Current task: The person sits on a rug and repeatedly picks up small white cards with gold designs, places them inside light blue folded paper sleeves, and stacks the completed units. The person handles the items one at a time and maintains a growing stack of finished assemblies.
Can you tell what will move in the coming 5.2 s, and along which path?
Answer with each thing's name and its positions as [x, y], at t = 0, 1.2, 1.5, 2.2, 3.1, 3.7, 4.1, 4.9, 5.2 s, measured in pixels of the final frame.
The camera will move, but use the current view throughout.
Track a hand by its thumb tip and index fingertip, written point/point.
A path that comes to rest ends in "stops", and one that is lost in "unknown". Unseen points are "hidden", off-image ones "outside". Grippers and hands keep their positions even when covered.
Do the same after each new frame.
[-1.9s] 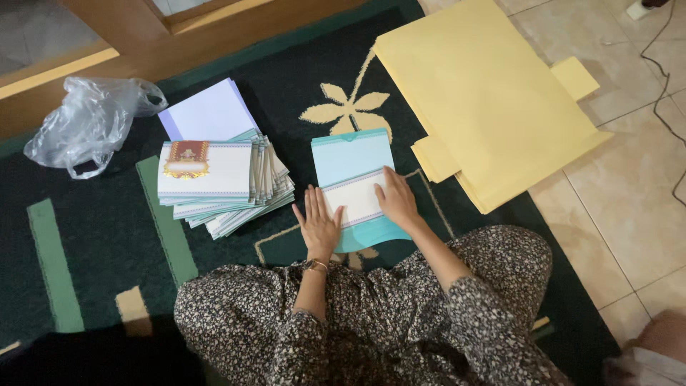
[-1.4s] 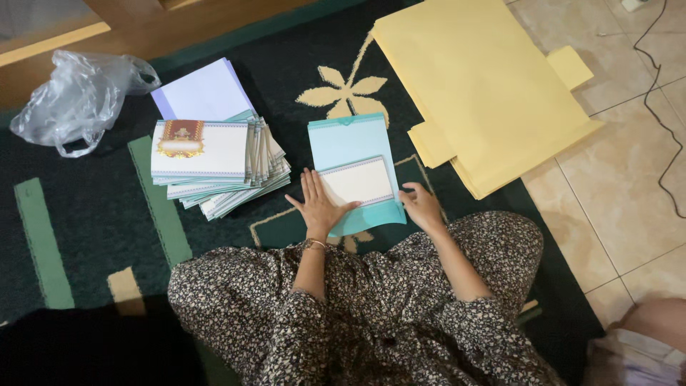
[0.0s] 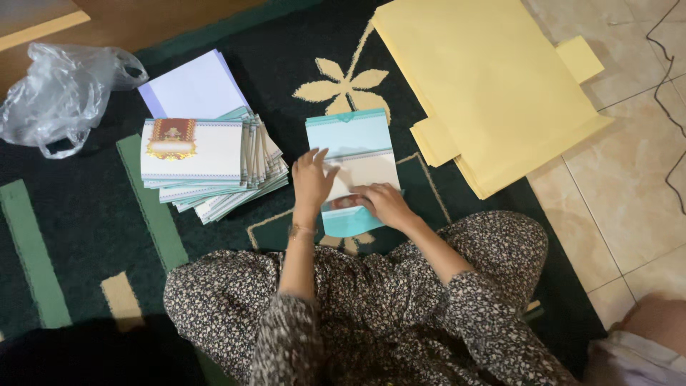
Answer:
teal and white folding invitation card: [361, 180] [357, 189] [351, 183] [185, 147] [191, 144] stops
teal and white folding invitation card: hidden hidden [348, 186] [348, 186] [349, 172] [351, 172] [354, 174] [354, 188] [356, 188]
left hand: [336, 169]/[326, 150] [341, 239]/[328, 205] [327, 219]/[306, 189] [228, 186]/[185, 175] [335, 198]/[302, 183] [320, 184]/[313, 177] [318, 180]/[310, 171] [349, 187]/[340, 165] [347, 189]/[340, 166]
right hand: [356, 199]/[350, 191] [390, 206]/[378, 193] [390, 188]/[389, 182] [228, 121]/[231, 121] [353, 197]/[390, 165] [366, 185]/[392, 160] [369, 137]/[363, 110] [356, 193]/[350, 172] [344, 190]/[347, 166]

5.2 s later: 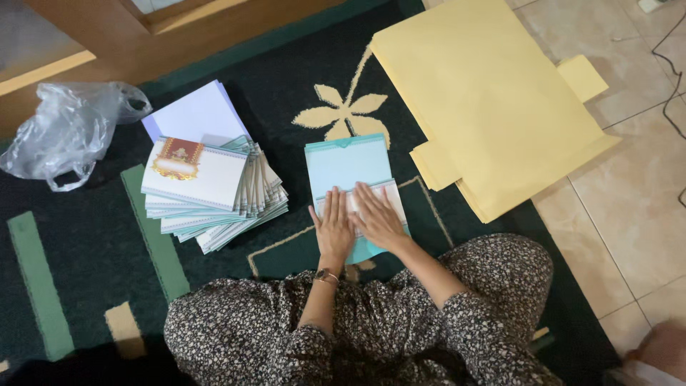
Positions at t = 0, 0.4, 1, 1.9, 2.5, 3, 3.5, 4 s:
teal and white folding invitation card: [360, 214] [364, 213] [365, 218] [363, 214] [362, 220] [360, 220] [326, 204] [196, 177]
left hand: [352, 214]/[344, 191] [355, 214]/[331, 193] [335, 219]/[332, 195] [347, 246]/[333, 199] [342, 257]/[331, 202] [345, 253]/[355, 221] [276, 201]/[259, 191] [232, 201]/[203, 186]
right hand: [349, 216]/[352, 191] [372, 202]/[386, 178] [364, 264]/[354, 235] [347, 235]/[335, 218] [387, 263]/[371, 226] [406, 232]/[393, 223] [374, 172]/[373, 169] [244, 155]/[244, 152]

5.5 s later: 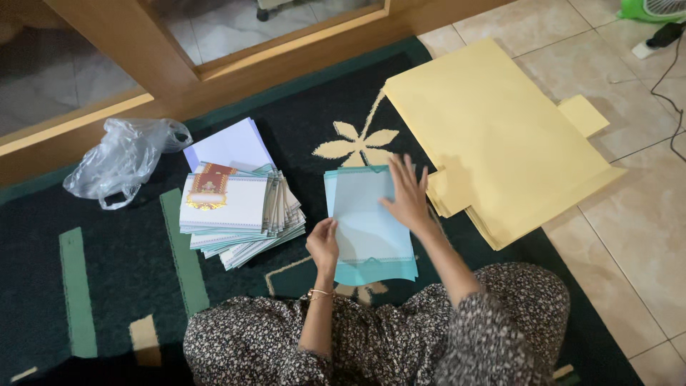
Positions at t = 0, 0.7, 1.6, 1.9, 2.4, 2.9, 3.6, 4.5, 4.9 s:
teal and white folding invitation card: [372, 220] [365, 226] [367, 229] [367, 234] [370, 227] [370, 224] [370, 227] [226, 197] [212, 201]
left hand: [336, 222]/[334, 218] [355, 227]/[344, 209] [360, 234]/[337, 212] [350, 236]/[339, 214] [341, 213]/[342, 199] [373, 268]/[361, 240] [351, 262]/[360, 245] [160, 231]/[129, 230] [255, 214]/[237, 199]
right hand: [381, 199]/[388, 160] [373, 256]/[370, 238] [379, 215]/[392, 193] [382, 238]/[390, 210] [375, 257]/[372, 252] [362, 245]/[355, 227] [393, 246]/[386, 238] [273, 173]/[270, 168] [258, 184]/[261, 176]

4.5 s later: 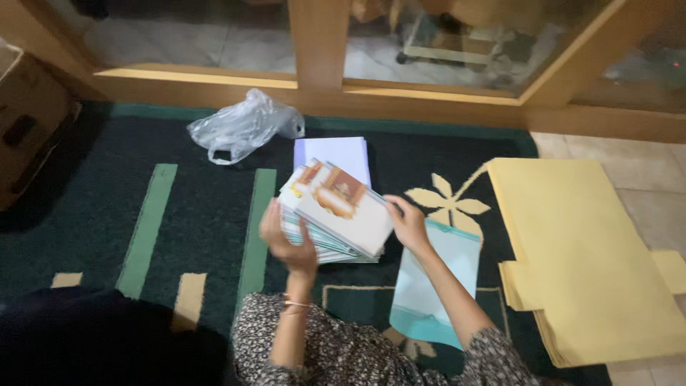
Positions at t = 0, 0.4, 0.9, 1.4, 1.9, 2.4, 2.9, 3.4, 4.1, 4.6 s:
teal and white folding invitation card: [344, 208] [319, 204] stops
left hand: [302, 217]/[278, 205] [350, 232]/[338, 210] [365, 246]/[363, 232] [415, 279]/[401, 255] [407, 260]/[403, 251] [433, 273]/[435, 257] [428, 288]/[430, 264] [429, 285]/[413, 256] [427, 285]/[410, 255] [422, 283]/[433, 269]
right hand: [387, 204]/[384, 197] [353, 204]/[359, 197] [416, 273]/[431, 256] [434, 295]/[474, 273] [475, 267]/[490, 254] [479, 297]/[471, 299] [425, 284]/[434, 261] [443, 286]/[472, 270] [475, 327]/[481, 307] [466, 327]/[465, 323]

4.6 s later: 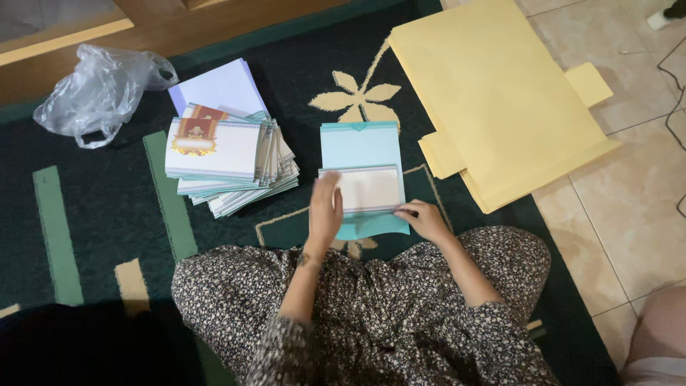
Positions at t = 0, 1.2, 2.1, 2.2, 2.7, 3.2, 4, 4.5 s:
teal and white folding invitation card: [363, 192] [360, 193] [329, 167] [309, 136] [225, 147] [211, 145] stops
left hand: [337, 190]/[342, 174] [333, 243]/[331, 212] [277, 191]/[262, 178] [240, 191]/[211, 183] [239, 166]/[219, 155] [251, 171]/[227, 158] [355, 211]/[330, 186] [318, 193]/[316, 177]
right hand: [396, 214]/[396, 211] [404, 228]/[390, 207] [364, 165]/[355, 160] [340, 141]/[340, 135] [248, 141]/[246, 126] [348, 177]/[353, 166] [379, 152]/[397, 143] [396, 159]/[390, 156]

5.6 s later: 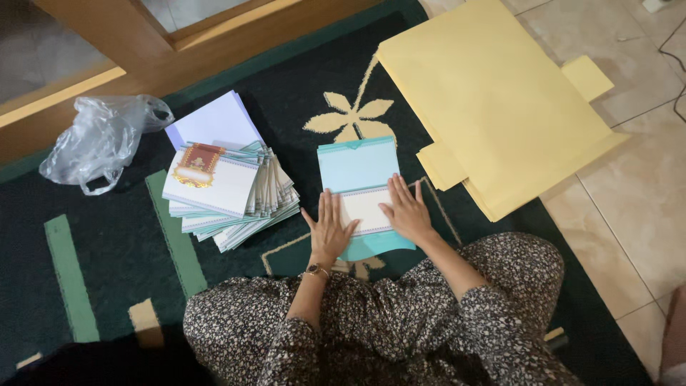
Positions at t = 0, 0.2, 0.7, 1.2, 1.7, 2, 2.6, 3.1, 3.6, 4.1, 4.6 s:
teal and white folding invitation card: [367, 212] [368, 214] [370, 216] [368, 218] [372, 205] [371, 197] [370, 203] [357, 207] [238, 169] [202, 180] [215, 181]
left hand: [360, 220]/[338, 194] [361, 222]/[335, 194] [360, 220]/[335, 194] [346, 228]/[344, 210] [374, 245]/[365, 217] [365, 238]/[364, 214] [356, 232]/[352, 209] [334, 225]/[340, 217] [202, 213]/[178, 213] [243, 220]/[218, 210] [290, 226]/[292, 216]
right hand: [378, 205]/[387, 180] [381, 205]/[394, 182] [419, 224]/[413, 209] [408, 237]/[407, 234] [400, 226]/[403, 209] [371, 240]/[362, 212] [375, 230]/[365, 220] [389, 225]/[375, 218] [298, 153]/[295, 147] [250, 165]/[249, 156] [348, 196]/[349, 179]

